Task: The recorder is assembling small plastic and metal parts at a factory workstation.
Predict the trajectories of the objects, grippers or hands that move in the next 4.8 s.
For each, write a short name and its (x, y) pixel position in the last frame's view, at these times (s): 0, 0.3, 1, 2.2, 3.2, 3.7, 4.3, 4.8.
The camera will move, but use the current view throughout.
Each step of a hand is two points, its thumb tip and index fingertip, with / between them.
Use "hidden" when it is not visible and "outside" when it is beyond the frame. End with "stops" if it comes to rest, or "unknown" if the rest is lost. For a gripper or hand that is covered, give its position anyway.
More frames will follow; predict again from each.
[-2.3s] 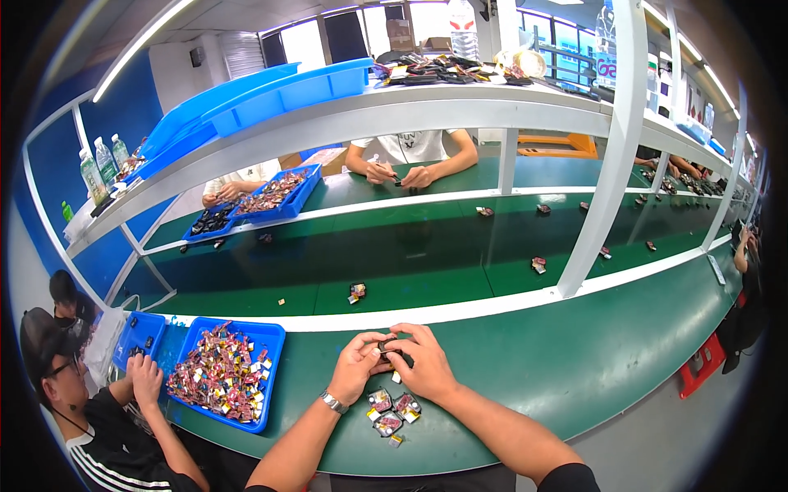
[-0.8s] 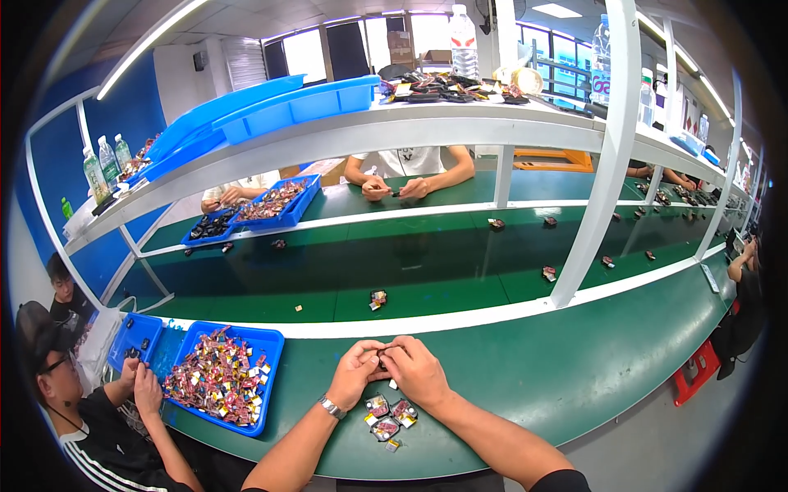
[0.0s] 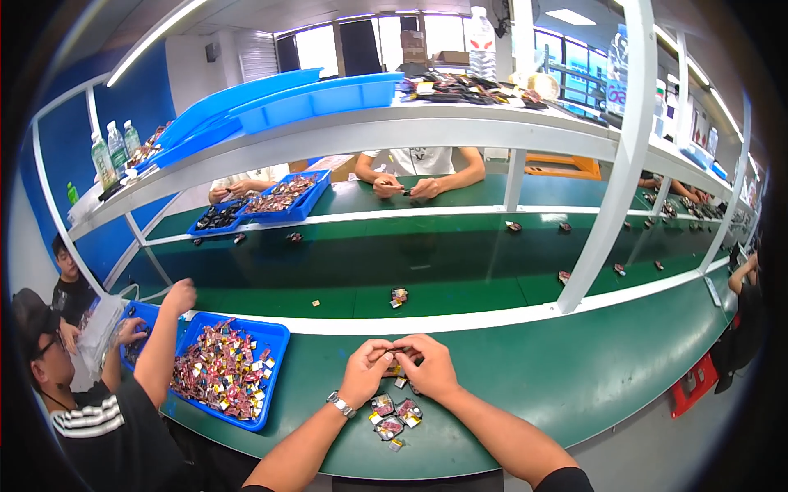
black plastic shell with circuit board and battery: (394, 362) (445, 290) (538, 272) stops
black plastic shell with circuit board and battery: (399, 296) (399, 296) (389, 337) (357, 360) (344, 376) (363, 352) (385, 354) (367, 367)
left hand: (389, 355)/(391, 347) (377, 343)/(380, 335) (377, 341)/(383, 336) (395, 359)/(403, 342) (406, 363)/(415, 342) (401, 364)/(408, 345) (394, 358)/(402, 349) (404, 354)/(413, 343)
right hand: (400, 354)/(398, 344) (454, 283)/(460, 281) (415, 344)/(421, 311) (411, 362)/(409, 352) (415, 362)/(416, 355) (410, 360)/(408, 353) (404, 367)/(403, 360) (413, 363)/(408, 356)

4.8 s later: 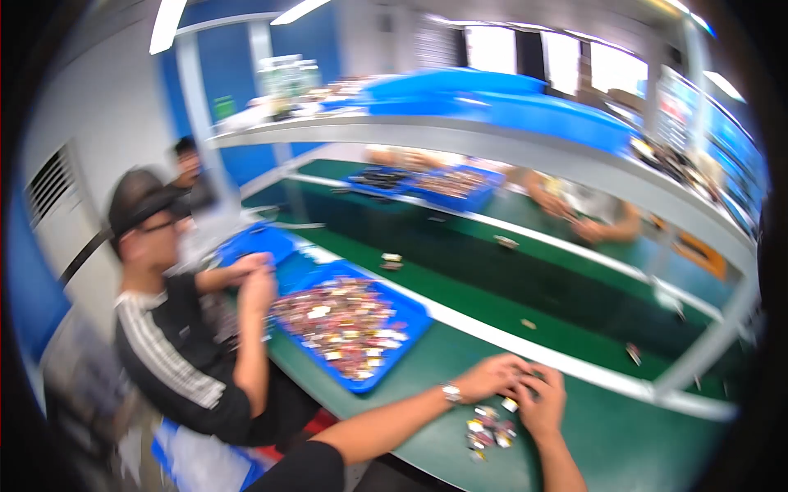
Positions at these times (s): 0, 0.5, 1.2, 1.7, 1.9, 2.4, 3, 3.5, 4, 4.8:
black plastic shell with circuit board and battery: (527, 380) (528, 366) (515, 377) (509, 380) (508, 377) (506, 376) (511, 377) (512, 375) (510, 377) (555, 354)
left hand: (516, 377)/(527, 370) (524, 371)/(533, 362) (507, 374)/(515, 368) (501, 378)/(508, 371) (499, 375)/(506, 369) (502, 372)/(511, 364) (505, 374)/(515, 367) (508, 375)/(515, 369) (506, 375)/(511, 369) (495, 357)/(499, 347)
right hand: (520, 388)/(520, 380) (526, 376)/(528, 369) (514, 385)/(516, 375) (510, 389)/(512, 378) (509, 390)/(510, 379) (516, 383)/(519, 375) (518, 385)/(521, 375) (518, 385)/(520, 378) (520, 380)/(524, 371) (564, 352)/(567, 347)

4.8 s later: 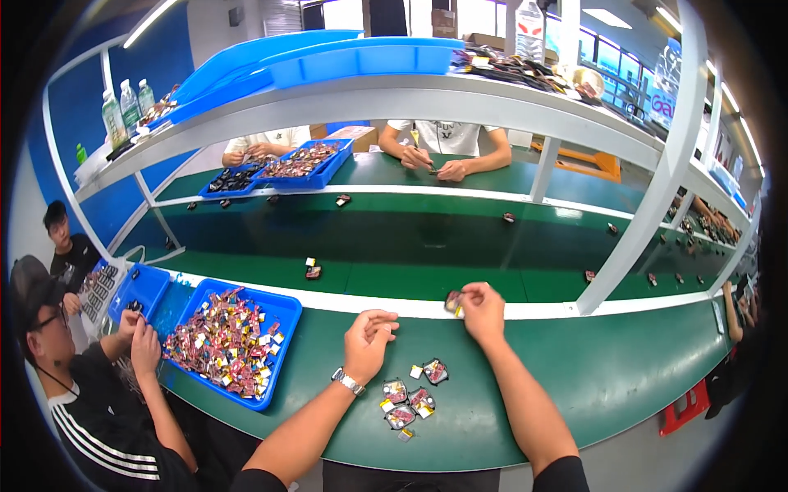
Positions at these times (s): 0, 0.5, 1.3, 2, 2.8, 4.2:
black plastic shell with circuit board and battery: (454, 301) (566, 283) stops
black plastic shell with circuit board and battery: (435, 371) (435, 371) (407, 347) (405, 345) (403, 344) (399, 340)
left hand: (387, 326)/(387, 314) (385, 326)/(390, 323) (400, 338)/(408, 327) (397, 346)/(406, 332) (395, 343)/(403, 331) (393, 339)/(397, 328)
right hand: (462, 297)/(465, 292) (436, 357)/(455, 343) (419, 359)/(406, 331) (414, 355)/(413, 350) (407, 352)/(406, 345) (407, 349)/(404, 338)

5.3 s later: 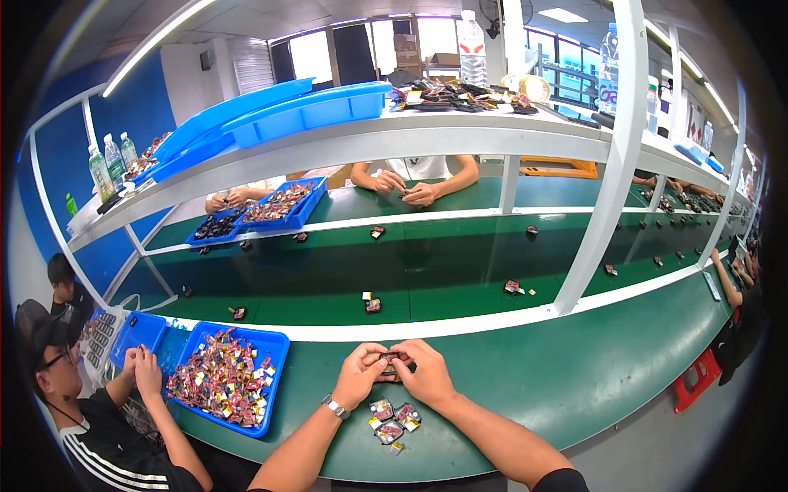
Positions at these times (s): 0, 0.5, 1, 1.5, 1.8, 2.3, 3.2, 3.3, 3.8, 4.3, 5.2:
black plastic shell with circuit board and battery: (389, 365) (393, 366) (404, 341) (476, 298) stops
black plastic shell with circuit board and battery: (373, 305) (373, 305) (373, 305) (373, 305) (404, 316) (399, 334) (386, 376) (380, 373) (344, 367) (355, 368) (379, 360)
left hand: (385, 360)/(386, 351) (386, 363)/(387, 353) (379, 356)/(377, 345) (384, 359)/(388, 357) (387, 356)/(390, 354) (428, 371)/(425, 367) (379, 349)/(389, 349) (380, 352)/(391, 347) (386, 356)/(393, 343) (390, 364)/(396, 347) (385, 359)/(391, 347)
right hand: (397, 360)/(395, 349) (397, 360)/(397, 352) (419, 334)/(421, 329) (389, 311)/(410, 291) (412, 315)/(422, 298) (422, 359)/(415, 337) (402, 370)/(387, 344) (402, 367)/(387, 341) (402, 365)/(391, 355) (402, 363)/(399, 359) (396, 365)/(393, 358)

